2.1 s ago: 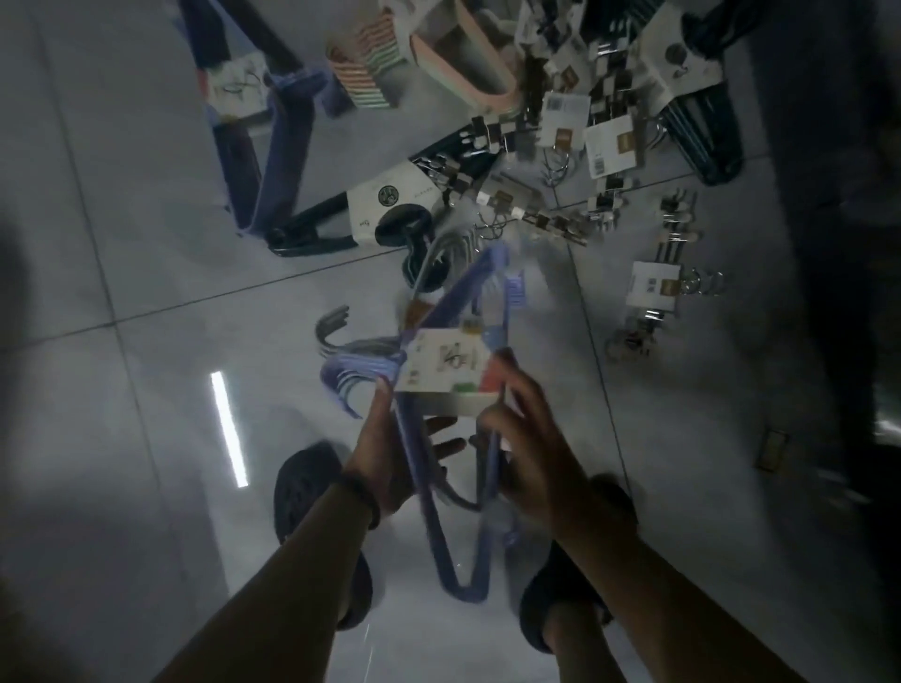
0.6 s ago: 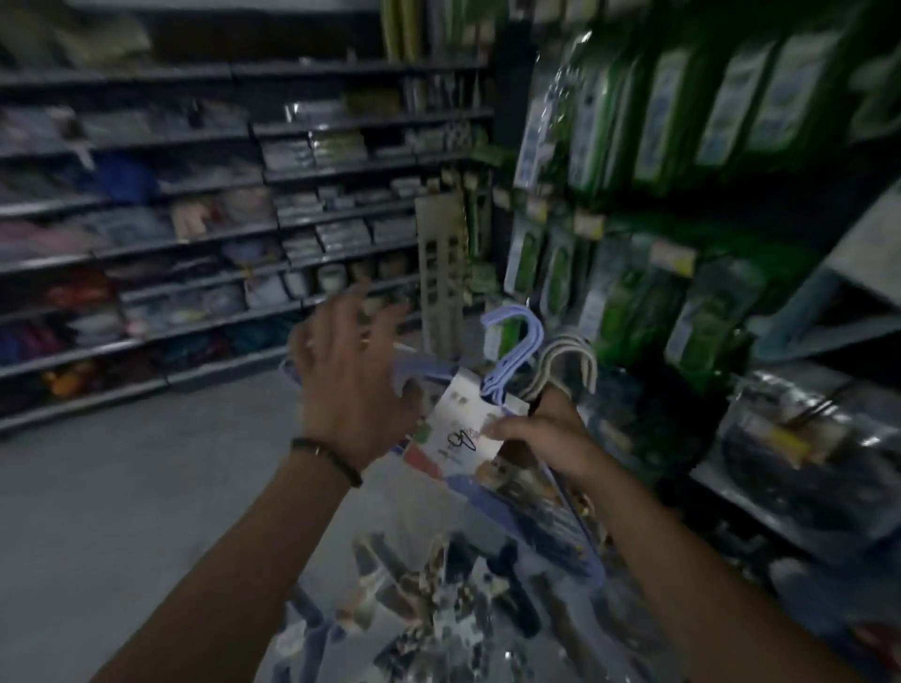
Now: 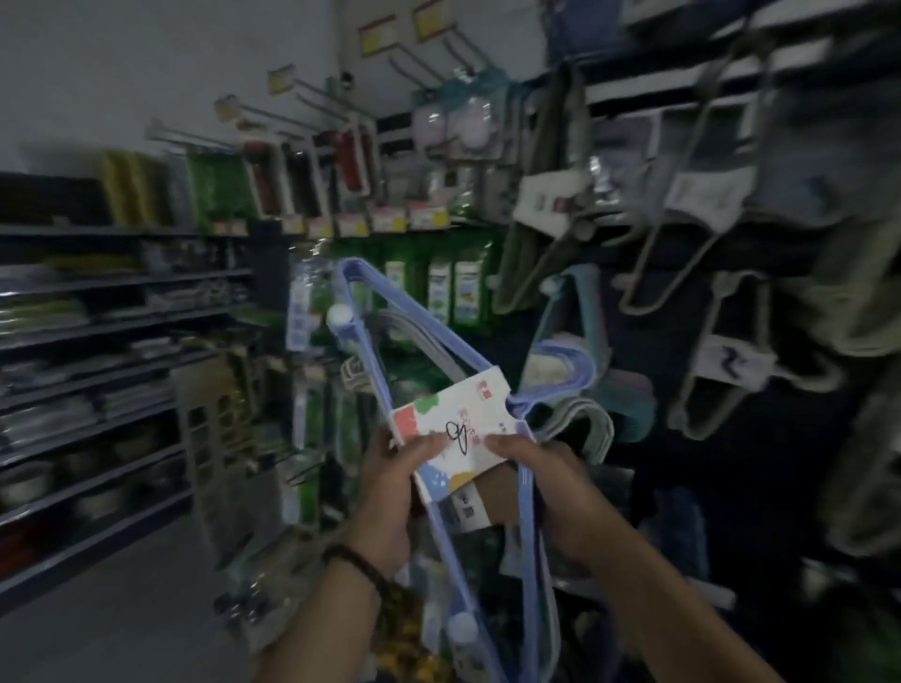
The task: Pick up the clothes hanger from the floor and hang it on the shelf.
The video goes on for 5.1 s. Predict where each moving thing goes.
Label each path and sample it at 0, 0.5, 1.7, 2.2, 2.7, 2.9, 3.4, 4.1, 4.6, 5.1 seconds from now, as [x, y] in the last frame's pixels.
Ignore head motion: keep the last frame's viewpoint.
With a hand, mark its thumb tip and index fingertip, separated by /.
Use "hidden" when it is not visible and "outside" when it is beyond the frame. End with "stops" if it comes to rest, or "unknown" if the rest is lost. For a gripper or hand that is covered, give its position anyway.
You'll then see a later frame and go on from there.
blue hanger bundle: [458, 437] [752, 398] outside outside outside outside outside outside outside hidden
gray hanger bundle with brown label: [481, 500] [717, 444] outside outside outside outside outside outside outside hidden
left hand: [454, 440]/[440, 421] [731, 383]/[699, 359] outside outside outside outside outside outside outside outside
right hand: [482, 448]/[476, 452] [771, 289]/[832, 290] outside outside outside outside outside outside outside outside

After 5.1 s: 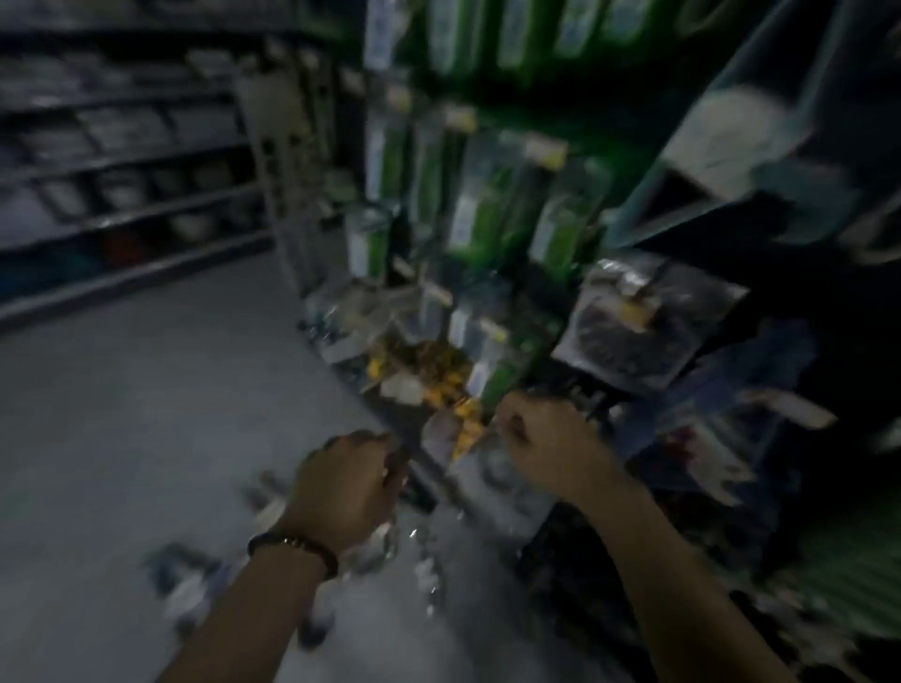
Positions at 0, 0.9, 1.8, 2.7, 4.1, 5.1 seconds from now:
blue hanger bundle: [186, 591] [186, 591] [175, 601] [204, 592] [134, 580] [189, 612]
pink and mint hanger bundle: [268, 500] [268, 500] [257, 520] [227, 502] [171, 584] [203, 625]
left hand: [406, 465]/[397, 466] [248, 589]/[250, 595] [209, 647]/[205, 644] [177, 598]/[178, 590] [175, 590]/[172, 583] [196, 630]/[206, 632]
right hand: [503, 421]/[511, 435] [308, 532]/[315, 535] [284, 541]/[286, 540] [251, 515]/[258, 511] [231, 503]/[213, 538] [251, 575]/[252, 573]

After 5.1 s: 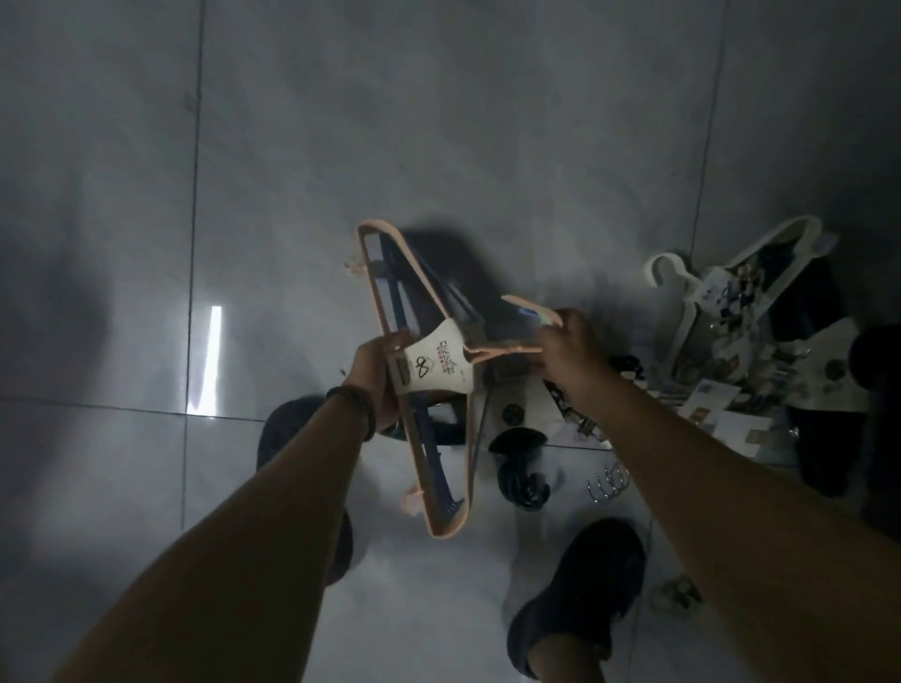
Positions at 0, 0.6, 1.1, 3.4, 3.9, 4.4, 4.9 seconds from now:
blue hanger bundle: [422, 317] [592, 439] hidden hidden hidden hidden hidden
pink and mint hanger bundle: [429, 363] [538, 420] hidden hidden hidden hidden hidden
left hand: [411, 336]/[421, 349] [616, 383]/[536, 343] unknown
right hand: [537, 325]/[537, 318] outside unknown

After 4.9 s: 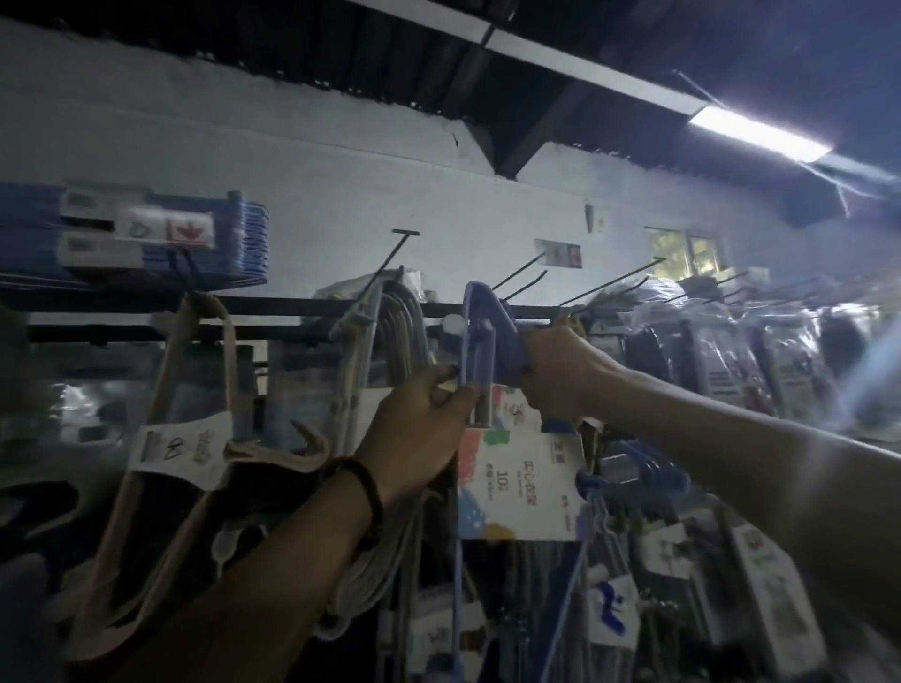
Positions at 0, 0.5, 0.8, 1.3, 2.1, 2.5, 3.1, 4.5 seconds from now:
blue hanger bundle: [518, 486] [570, 406] [574, 391] [542, 403] [585, 392] hidden hidden hidden
left hand: [475, 380]/[475, 384] [573, 393]/[550, 327] [574, 385]/[556, 309] [542, 405]/[533, 343] [506, 449]/[481, 443] unknown
right hand: [524, 366]/[520, 374] [563, 346]/[566, 339] [571, 317]/[571, 301] [545, 348]/[546, 327] [518, 405]/[514, 402] unknown

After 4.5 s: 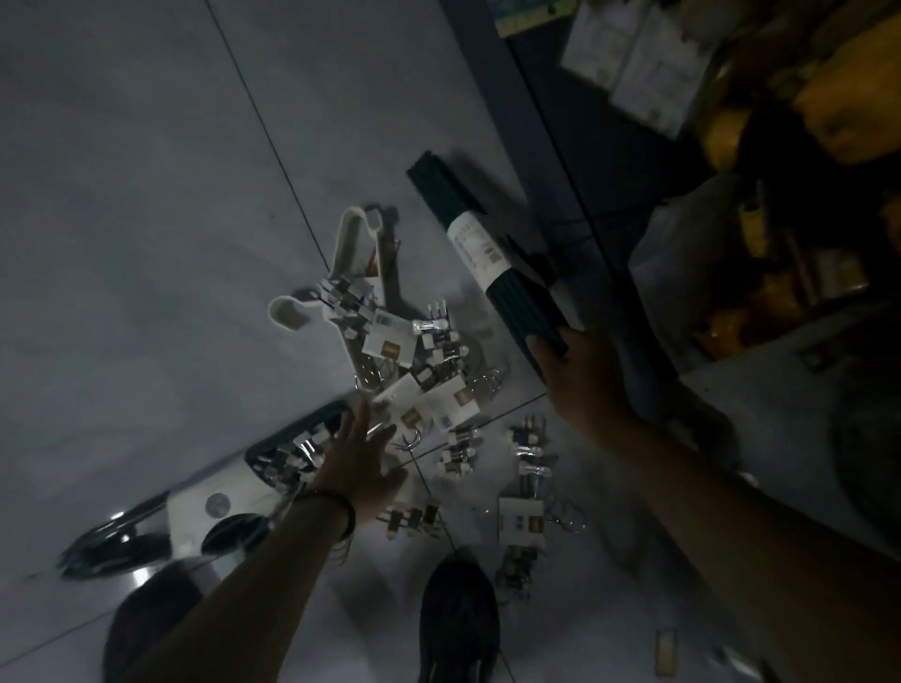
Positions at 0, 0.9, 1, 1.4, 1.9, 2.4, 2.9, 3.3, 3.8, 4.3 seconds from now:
dark green hanger bundle: [481, 251] outside outside outside outside [56, 619] [105, 559] outside outside [269, 484]
dark green hanger bundle: [218, 507] [218, 507] [218, 507] [218, 507] [218, 507] [218, 507] [185, 503] [113, 475] [118, 418] [316, 465]
metal clip hanger bundle: [359, 486] [359, 486] [359, 486] [359, 486] [359, 486] [359, 486] [359, 486] [359, 486] [359, 486] [285, 643]
left hand: [407, 467]/[398, 416] [123, 647]/[164, 627] [129, 657]/[167, 637] [158, 663]/[172, 624] [31, 632]/[113, 593] [223, 606]/[222, 593] [159, 527]/[170, 521] [69, 540]/[88, 481] [56, 576]/[1, 561] [235, 653]/[243, 628]
right hand: [529, 335]/[543, 360] [227, 680]/[263, 654] outside/[255, 669] [179, 594]/[225, 536] [33, 630]/[22, 595] [242, 653]/[250, 640] [125, 536]/[188, 476] [28, 544]/[84, 463] outside/[14, 364] [327, 428]/[337, 424]

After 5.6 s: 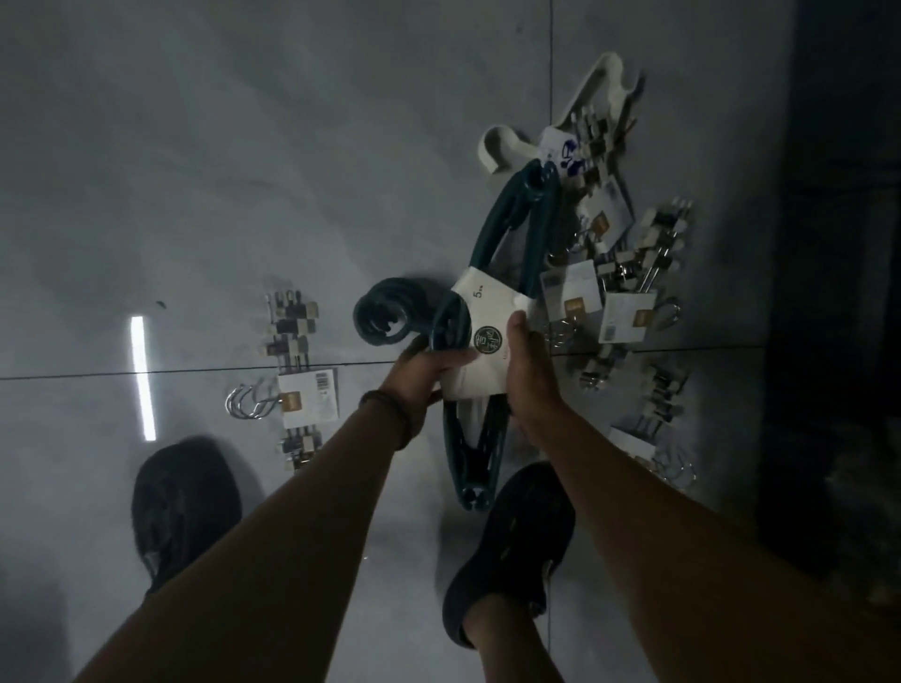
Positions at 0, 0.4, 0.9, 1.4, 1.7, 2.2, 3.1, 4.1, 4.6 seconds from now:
dark green hanger bundle: [486, 338] [566, 352] hidden hidden hidden hidden hidden hidden hidden
left hand: [479, 361]/[467, 338] [529, 404]/[494, 300] unknown
right hand: [516, 306]/[503, 330] [573, 333]/[691, 264] unknown

